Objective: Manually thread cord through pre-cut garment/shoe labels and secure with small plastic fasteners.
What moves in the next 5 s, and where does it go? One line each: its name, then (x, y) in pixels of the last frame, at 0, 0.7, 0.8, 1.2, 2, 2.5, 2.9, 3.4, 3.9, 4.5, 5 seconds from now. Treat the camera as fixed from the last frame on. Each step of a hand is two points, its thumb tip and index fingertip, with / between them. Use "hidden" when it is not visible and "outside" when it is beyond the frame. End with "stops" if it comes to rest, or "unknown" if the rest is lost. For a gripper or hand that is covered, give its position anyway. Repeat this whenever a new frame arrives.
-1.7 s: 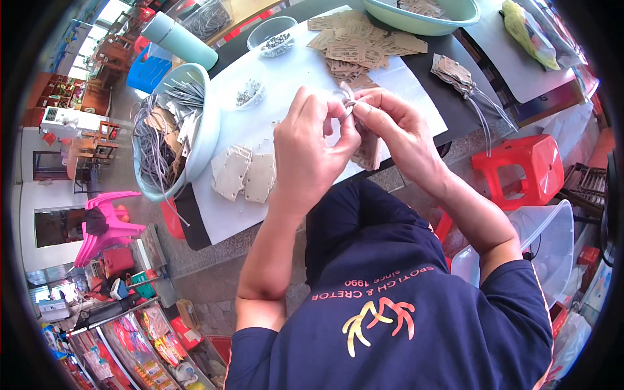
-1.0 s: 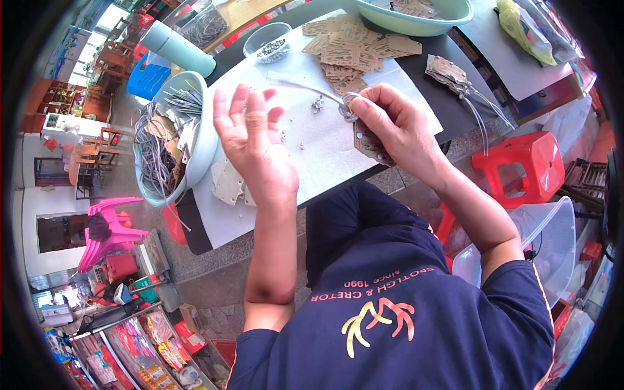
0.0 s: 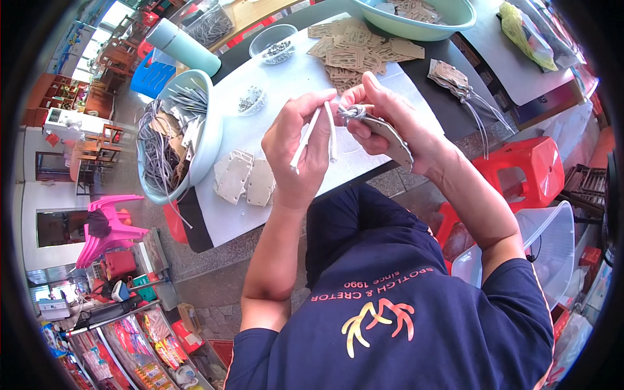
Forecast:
brown and grey label with knotted grey cord: (387, 140) (376, 157) (381, 163) (368, 161) (370, 163) (370, 166) (368, 167) (369, 169) (373, 166) (372, 165) (363, 164)
left hand: (331, 109)/(329, 94) (327, 102)/(325, 95) (323, 101)/(320, 95) (320, 102)/(319, 93) (286, 96)/(297, 89) (297, 110)/(298, 103) (292, 107)/(292, 101) (286, 105)/(308, 97) (286, 105)/(304, 95) (306, 122)/(301, 113) (290, 118)/(295, 106)
right hand: (361, 85)/(346, 108) (346, 100)/(333, 124) (348, 99)/(332, 123) (343, 107)/(334, 133) (349, 121)/(332, 130) (350, 131)/(334, 134) (345, 130)/(330, 133) (346, 133)/(332, 137) (349, 129)/(334, 132) (350, 118)/(335, 131) (349, 125)/(333, 129)

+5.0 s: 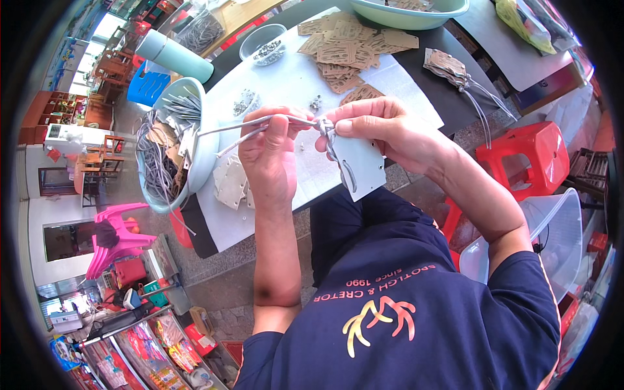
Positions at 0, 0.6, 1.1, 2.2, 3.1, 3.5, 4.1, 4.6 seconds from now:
brown and grey label with knotted grey cord: (358, 164) (358, 165) (341, 164) (325, 184) (340, 191) (330, 189) stops
left hand: (279, 123)/(284, 109) (289, 110)/(295, 99) (287, 105)/(300, 93) (328, 148)/(336, 135) (349, 164)/(350, 146) (340, 162)/(340, 148) (339, 164)/(339, 151) (338, 172)/(338, 158)
right hand: (340, 124)/(326, 129) (330, 111)/(324, 129) (344, 104)/(331, 116) (346, 119)/(343, 129) (352, 110)/(354, 123) (356, 110)/(358, 133) (348, 127)/(344, 124) (349, 122)/(344, 118)

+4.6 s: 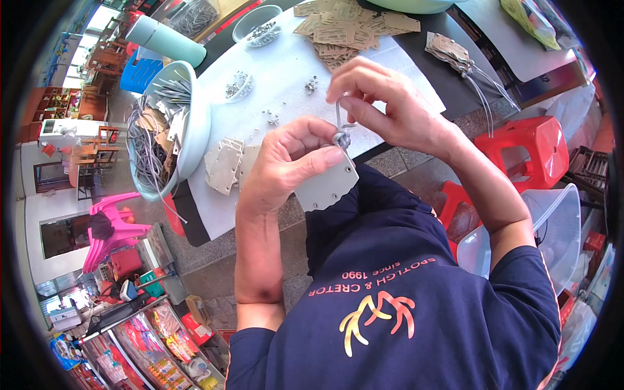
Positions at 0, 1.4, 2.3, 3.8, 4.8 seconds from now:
brown and grey label with knotted grey cord: (326, 177) (321, 171) (321, 162) (350, 181) (339, 190)
left hand: (335, 154)/(335, 139) (323, 112)/(342, 134) (326, 116)/(351, 121) (358, 152)/(367, 128) (354, 143)/(369, 157)
right hand: (347, 102)/(342, 97) (353, 112)/(346, 103) (373, 105)/(366, 102) (364, 90)/(336, 102) (336, 122)/(348, 137)

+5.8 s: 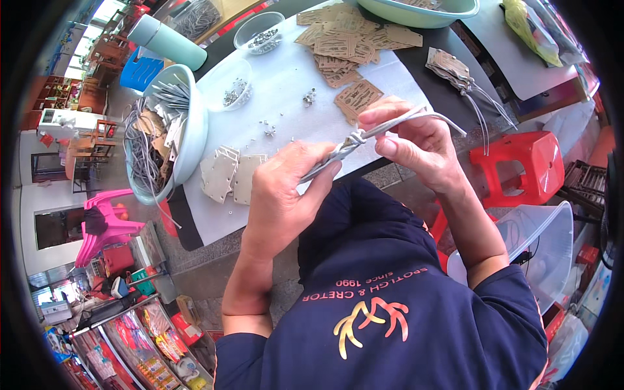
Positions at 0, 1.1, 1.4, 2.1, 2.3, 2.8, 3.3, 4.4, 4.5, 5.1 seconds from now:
brown and grey label with knotted grey cord: (317, 168) (308, 116) (305, 123) (312, 117) (317, 118) (364, 98) (450, 69) (449, 62) stops
left hand: (335, 170)/(334, 152) (278, 138)/(246, 98) (284, 124)/(302, 123) (292, 120)/(315, 136) (299, 118)/(315, 140) (315, 133)/(334, 136) (339, 185)/(352, 176) (357, 217)/(363, 211) (357, 217)/(362, 210) (363, 220)/(363, 210)
right hand: (378, 142)/(365, 125) (348, 125)/(340, 150) (343, 130)/(333, 148) (349, 126)/(337, 142) (340, 137)/(335, 157) (375, 134)/(375, 144) (473, 71)/(485, 86) (454, 78)/(460, 51) (453, 81)/(459, 52) (457, 75)/(457, 51)

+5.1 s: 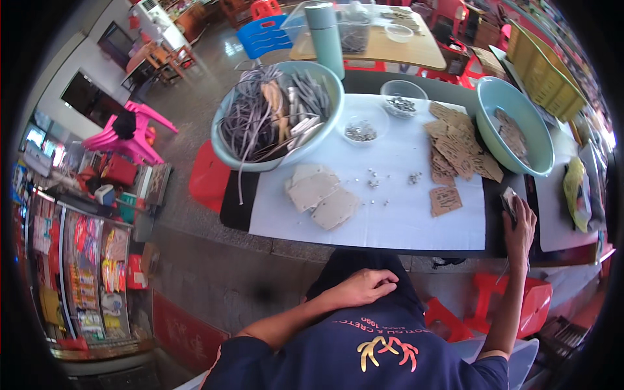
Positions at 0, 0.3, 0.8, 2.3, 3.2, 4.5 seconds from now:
left hand: (394, 287)/(395, 280) (387, 289)/(390, 280) (340, 243)/(351, 235) (372, 235)/(379, 228) (338, 217)/(343, 209) (386, 250)/(389, 230)
right hand: (509, 215)/(519, 197) (509, 212)/(520, 195) (480, 202)/(480, 195) (457, 157)/(462, 142) (504, 207)/(512, 188) (453, 206)/(457, 183)

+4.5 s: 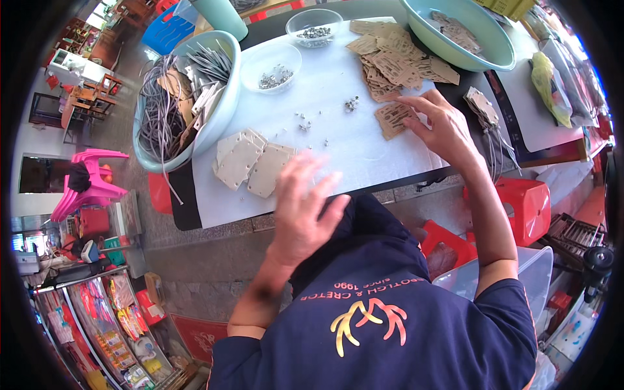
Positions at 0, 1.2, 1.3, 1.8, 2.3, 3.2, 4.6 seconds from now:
brown printed kraft label: (395, 119) (326, 161) (309, 173) (260, 220) (245, 218) (248, 176) (285, 180)
pale grey backing label with holes: (237, 164) (237, 164) (237, 164) (237, 163) (247, 162) (277, 155) (295, 158)
left hand: (342, 197)/(335, 174) (316, 186)/(319, 171) (300, 192)/(304, 179) (255, 226)/(256, 218) (241, 223)/(243, 215) (226, 186)/(240, 179) (263, 183)/(260, 179)
right hand: (409, 124)/(406, 97) (346, 139)/(347, 140) (329, 151)/(330, 152) (258, 155)/(253, 144) (255, 153)/(255, 144) (307, 148)/(302, 152) (326, 170)/(319, 164)

